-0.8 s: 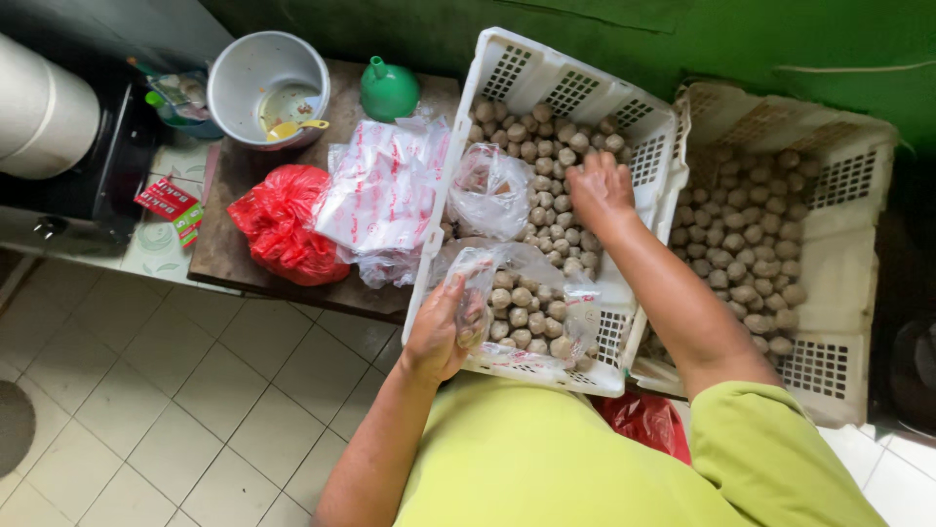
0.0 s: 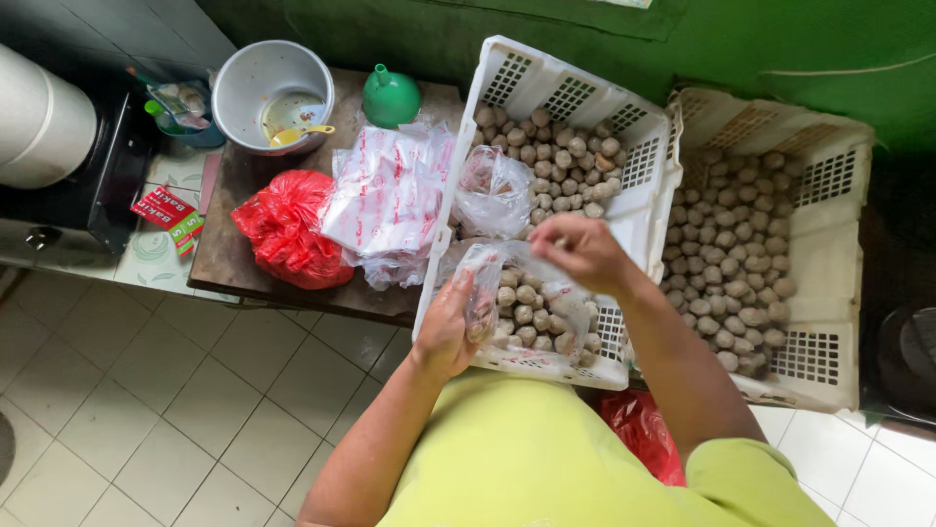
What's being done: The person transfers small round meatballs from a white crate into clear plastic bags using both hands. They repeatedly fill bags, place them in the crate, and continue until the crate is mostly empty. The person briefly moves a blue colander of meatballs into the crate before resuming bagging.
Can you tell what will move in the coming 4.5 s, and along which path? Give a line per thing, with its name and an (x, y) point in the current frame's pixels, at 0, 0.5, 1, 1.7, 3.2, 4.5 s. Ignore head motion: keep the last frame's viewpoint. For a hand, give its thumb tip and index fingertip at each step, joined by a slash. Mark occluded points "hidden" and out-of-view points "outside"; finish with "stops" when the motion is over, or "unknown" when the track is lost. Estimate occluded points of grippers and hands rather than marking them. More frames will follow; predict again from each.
left hand: (469, 272)/(493, 259) (464, 278)/(488, 263) (469, 276)/(492, 261) (472, 279)/(496, 264) (467, 288)/(484, 289) (462, 284)/(486, 279)
right hand: (533, 243)/(535, 244) (556, 178)/(557, 160) (555, 244)/(549, 217) (529, 318)/(526, 293) (552, 223)/(541, 207) (570, 291)/(564, 276)

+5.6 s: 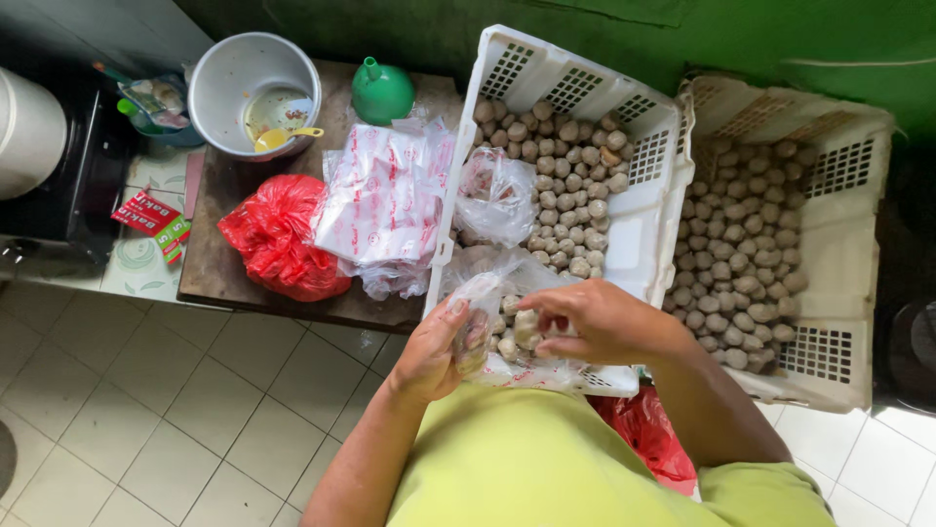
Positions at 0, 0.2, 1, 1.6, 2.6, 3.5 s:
left hand: (462, 301)/(487, 293) (461, 302)/(485, 296) (462, 300)/(488, 292) (460, 297)/(479, 314) (466, 296)/(493, 292) (452, 302)/(477, 298)
right hand: (553, 341)/(535, 308) (551, 218)/(553, 202) (553, 340)/(527, 311) (587, 188)/(586, 178) (578, 222)/(582, 205) (558, 240)/(556, 232)

